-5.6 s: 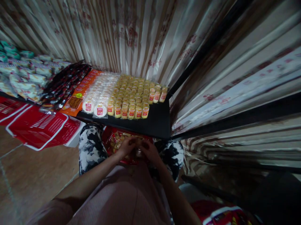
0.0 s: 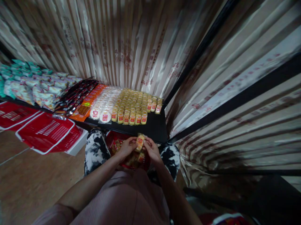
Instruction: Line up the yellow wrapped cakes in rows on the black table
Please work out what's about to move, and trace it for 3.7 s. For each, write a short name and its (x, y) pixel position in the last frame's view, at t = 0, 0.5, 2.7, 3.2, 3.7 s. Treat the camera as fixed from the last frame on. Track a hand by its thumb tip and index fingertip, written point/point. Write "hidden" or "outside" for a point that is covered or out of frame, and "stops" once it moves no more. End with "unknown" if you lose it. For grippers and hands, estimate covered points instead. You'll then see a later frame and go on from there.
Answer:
yellow wrapped cakes with red labels: (140, 142) (145, 139) hidden hidden hidden
left hand: (138, 145)/(139, 140) (144, 139)/(147, 135) (155, 137)/(156, 133) (141, 153)/(142, 153) (140, 151)/(141, 151)
right hand: (143, 140)/(142, 138) (146, 141)/(145, 130) (153, 132)/(149, 128) unknown

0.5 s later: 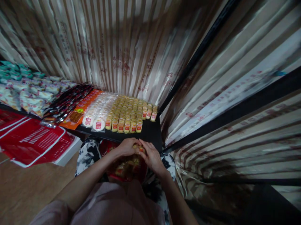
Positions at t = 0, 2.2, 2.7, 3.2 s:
left hand: (138, 149)/(141, 145) (150, 147)/(151, 143) (135, 163)/(137, 163) (134, 162)/(136, 161)
right hand: (141, 152)/(139, 139) (148, 141)/(144, 136) unknown

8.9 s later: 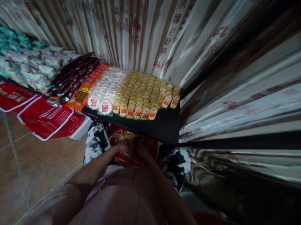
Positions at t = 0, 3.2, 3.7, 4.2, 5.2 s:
left hand: (133, 147)/(131, 147) (150, 141)/(154, 139) (142, 148)/(144, 145) (142, 148)/(143, 143) (152, 141)/(150, 139)
right hand: (135, 146)/(134, 144) (153, 139)/(151, 135) (143, 146)/(141, 143) (141, 147)/(139, 145) (155, 141)/(157, 136)

